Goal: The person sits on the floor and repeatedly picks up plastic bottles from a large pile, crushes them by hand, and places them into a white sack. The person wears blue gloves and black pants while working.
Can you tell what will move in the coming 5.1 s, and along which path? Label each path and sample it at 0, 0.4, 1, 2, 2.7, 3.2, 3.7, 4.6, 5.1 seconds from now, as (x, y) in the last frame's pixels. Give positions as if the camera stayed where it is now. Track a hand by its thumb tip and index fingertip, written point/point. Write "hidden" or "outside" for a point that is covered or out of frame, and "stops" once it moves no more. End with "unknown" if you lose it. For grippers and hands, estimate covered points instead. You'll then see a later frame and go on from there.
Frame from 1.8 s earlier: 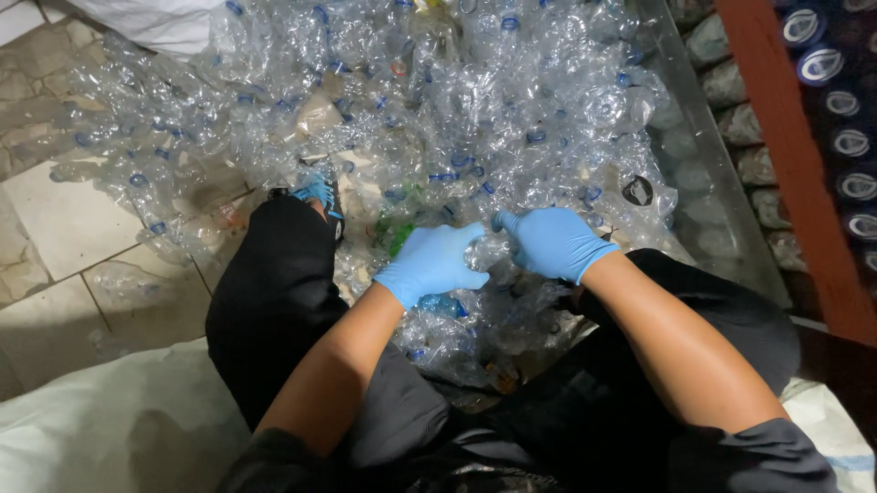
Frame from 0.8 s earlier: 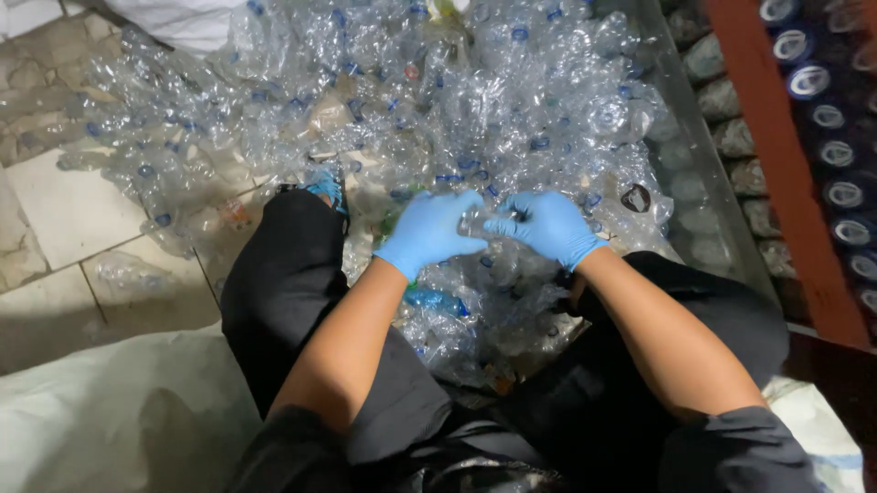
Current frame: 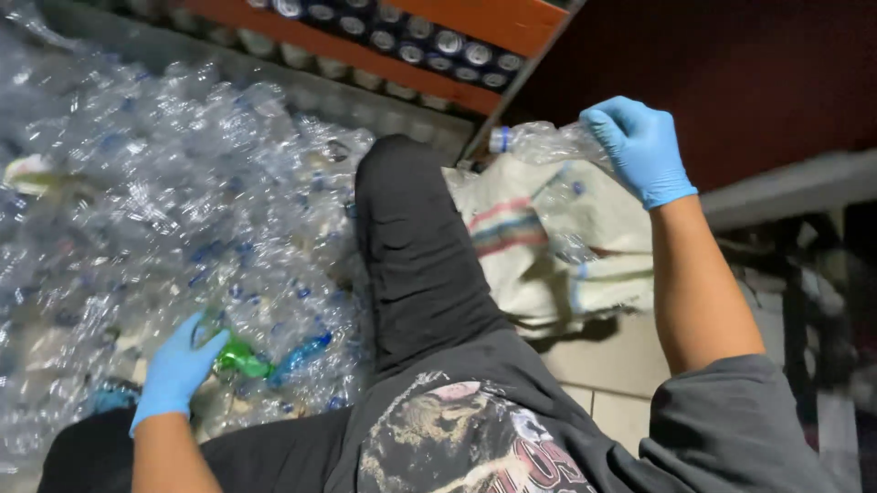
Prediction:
clear plastic bottle with blue neck ring: (551, 142) (582, 226) hidden hidden hidden hidden hidden hidden hidden
bunch of clear plastic bottles: (317, 346) (317, 346) (317, 346) (371, 374) (242, 281) (216, 257) (255, 278) (302, 341) (212, 241)
blue plastic bottle: (300, 359) (300, 359) (300, 359) (300, 359) (72, 362) (94, 400) stops
crushed green plastic bottle: (238, 356) (238, 356) (238, 356) (238, 356) (109, 401) (162, 368) stops
left hand: (225, 334)/(198, 311) (232, 349)/(205, 335) (220, 362)/(209, 346) (298, 418)/(288, 426) (144, 315)/(174, 307) (114, 317)/(118, 313) (232, 429)/(227, 460) (280, 406)/(268, 397) (61, 248)/(128, 247)
right hand: (589, 113)/(587, 118) (606, 221)/(615, 215) (458, 141)/(447, 117) (359, 297)/(352, 272) (201, 237)/(191, 215) (223, 162)/(218, 181) (397, 303)/(406, 317) (284, 311)/(292, 325) (145, 178)/(153, 186)

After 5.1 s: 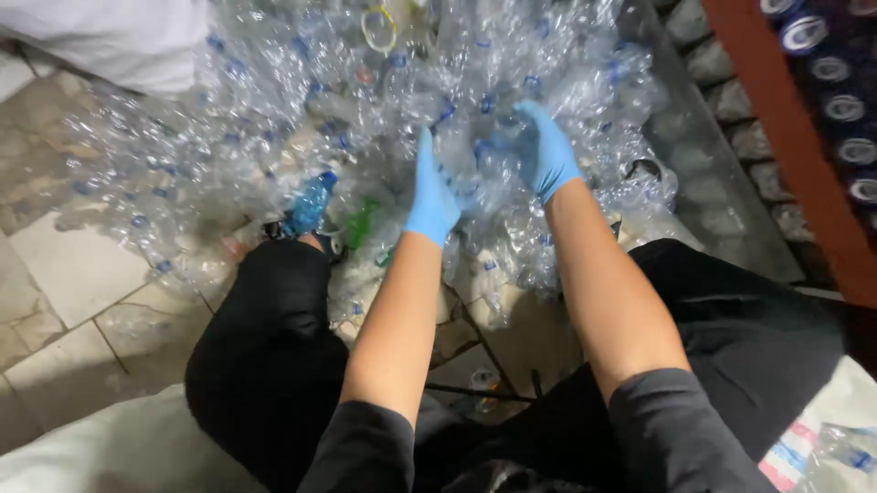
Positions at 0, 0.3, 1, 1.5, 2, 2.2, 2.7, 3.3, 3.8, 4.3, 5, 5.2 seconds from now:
clear plastic bottle with blue neck ring: hidden hidden (444, 335) (467, 317) (477, 401) (492, 412) (492, 352) (494, 350) (485, 404) (498, 400) (481, 360) (479, 350)
bunch of clear plastic bottles: (493, 185) (514, 166) (514, 166) hidden hidden hidden hidden hidden hidden hidden hidden hidden
left hand: (426, 127)/(446, 145) (445, 197)/(413, 153) (407, 308)/(407, 299) (437, 311)/(444, 312) (461, 348)/(460, 355) (465, 362)/(467, 369) (510, 345)/(491, 310) (523, 373)/(510, 329) (535, 465)/(526, 331) (540, 468)/(493, 320) (476, 354)/(461, 312) (489, 345)/(473, 313)
right hand: (517, 106)/(509, 111) (562, 137)/(571, 121) (459, 366)/(466, 323) (482, 320)/(490, 298) (520, 459)/(488, 446) (543, 472)/(511, 463) (475, 389)/(471, 346) (491, 348)/(507, 330) (500, 364)/(505, 363) (491, 354)/(509, 349) (510, 397)/(496, 324) (484, 368)/(474, 326)

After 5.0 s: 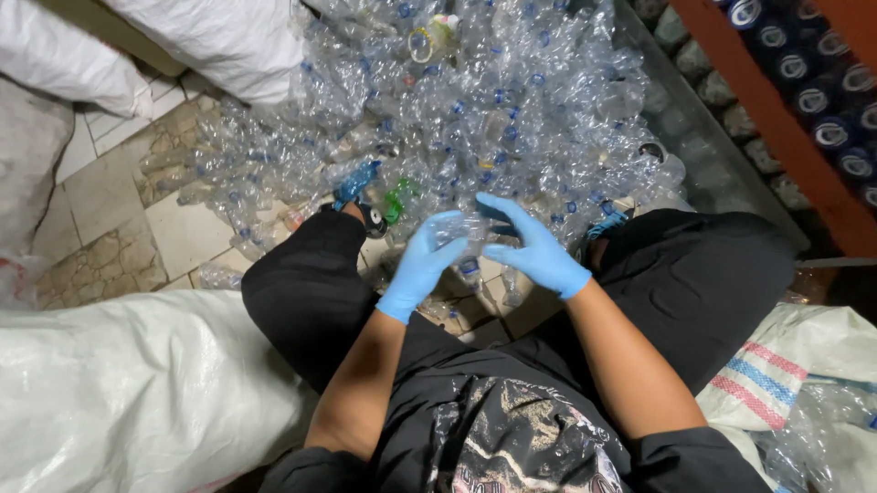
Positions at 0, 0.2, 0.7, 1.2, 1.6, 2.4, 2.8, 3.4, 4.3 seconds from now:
clear plastic bottle with blue neck ring: (466, 240) (467, 238) (472, 235) (650, 257) outside hidden hidden hidden hidden
left hand: (465, 242)/(456, 211) (477, 238)/(466, 214) (480, 231)/(480, 220) (650, 286)/(658, 218) (551, 281)/(552, 257) (502, 285)/(501, 279) (473, 256)/(475, 238) (457, 184)/(458, 180) (446, 188)/(471, 182)
right hand: (482, 256)/(476, 202) (467, 244)/(463, 214) (479, 242)/(475, 219) (680, 255)/(684, 235) outside outside (798, 175)/(835, 121) (434, 113)/(423, 76) (451, 243)/(446, 202)

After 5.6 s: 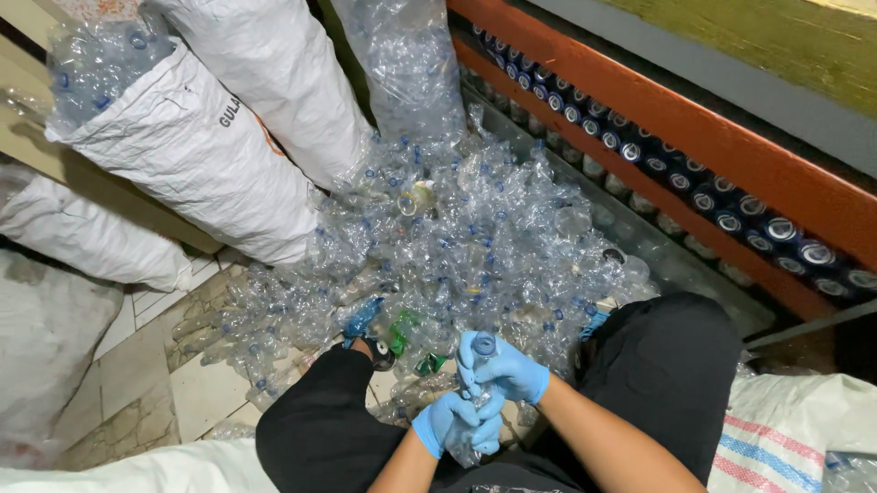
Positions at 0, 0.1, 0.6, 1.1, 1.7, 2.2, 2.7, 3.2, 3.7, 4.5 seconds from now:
clear plastic bottle with blue neck ring: (474, 400) (473, 396) (507, 336) (476, 371) (465, 387) (494, 343) (480, 369) (487, 397) (625, 339) outside
left hand: (478, 417)/(482, 416) (481, 412)/(488, 415) (502, 383)/(469, 324) (496, 390)/(500, 372) (494, 410)/(490, 417) (488, 373)/(470, 328) (497, 401)/(483, 396) (490, 426)/(486, 440) (535, 381)/(540, 354) (514, 396)/(515, 398)
right hand: (470, 380)/(468, 364) (465, 371)/(467, 360) (499, 299)/(507, 298) (478, 364)/(475, 345) (461, 351)/(459, 348) (486, 305)/(496, 306) (470, 364)/(469, 341) (493, 379)/(491, 371) (641, 318)/(640, 292) outside

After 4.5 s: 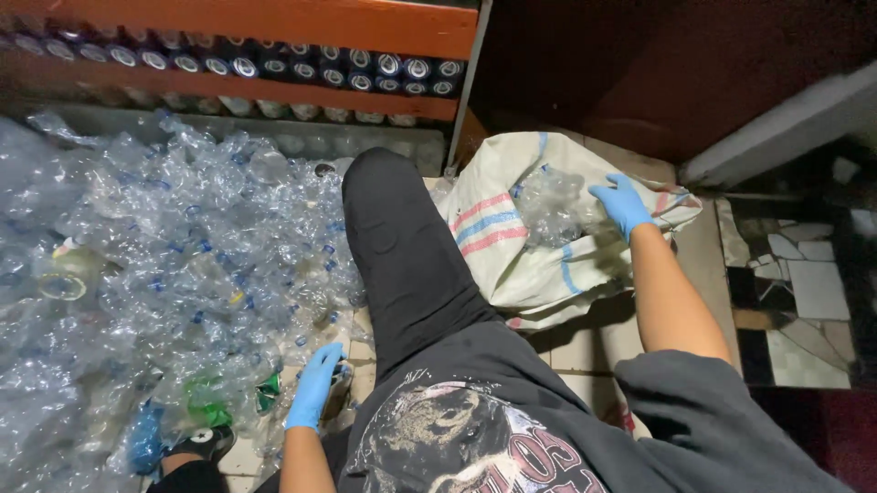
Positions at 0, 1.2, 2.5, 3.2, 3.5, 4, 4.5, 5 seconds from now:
clear plastic bottle with blue neck ring: hidden hidden hidden (249, 341) (241, 343) (233, 350) (239, 216) (573, 107)
left hand: (337, 346)/(344, 345) (249, 359)/(248, 349) (161, 357)/(93, 332) (251, 369)/(243, 360) (250, 373)/(252, 367) (233, 370)/(240, 375) (235, 357)/(220, 339) (374, 242)/(370, 216)
right hand: (591, 186)/(606, 176) (439, 105)/(431, 81) (162, 276)/(184, 262) (275, 336)/(264, 324) (268, 330)/(261, 321) (254, 330)/(251, 325) (276, 212)/(271, 189) (612, 121)/(620, 112)

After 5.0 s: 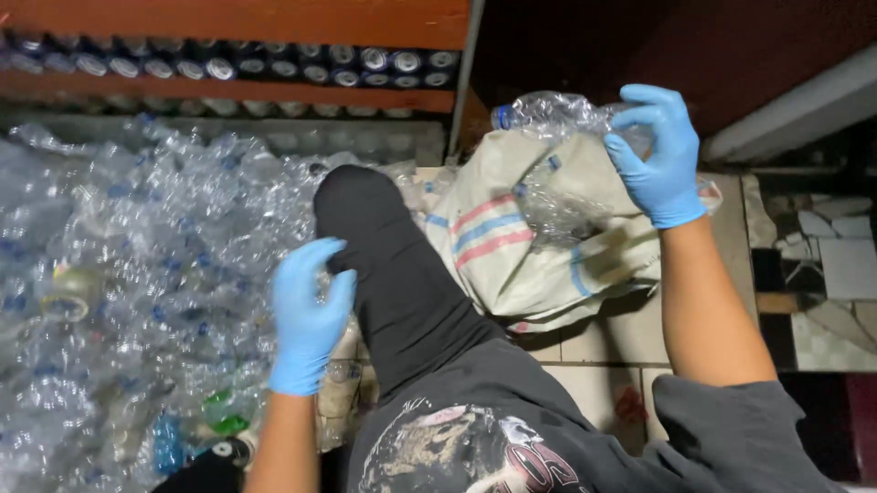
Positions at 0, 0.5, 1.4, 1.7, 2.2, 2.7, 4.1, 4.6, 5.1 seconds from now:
clear plastic bottle with blue neck ring: (562, 116) (537, 229) (538, 240) hidden hidden hidden hidden hidden hidden
clear plastic bottle with blue neck ring: hidden hidden hidden hidden hidden hidden (179, 399) (209, 366) (220, 361)
white sack with red and blue stripes: (555, 226) (570, 221) (554, 222) (548, 228) (445, 194) stops
left hand: (348, 275)/(343, 248) (486, 250)/(488, 235) (495, 272)/(491, 259) (489, 280)/(478, 247) (268, 334)/(256, 306) (175, 376)/(171, 362) (196, 424)/(233, 369) (210, 368)/(242, 340) (245, 360)/(237, 364)
right hand: (605, 133)/(616, 121) (560, 244)/(544, 211) (527, 215)/(536, 204) (527, 253)/(535, 211) (464, 142)/(463, 115) (206, 256)/(199, 237) (139, 385)/(115, 394) (222, 339)/(136, 360) (227, 321)/(182, 338)

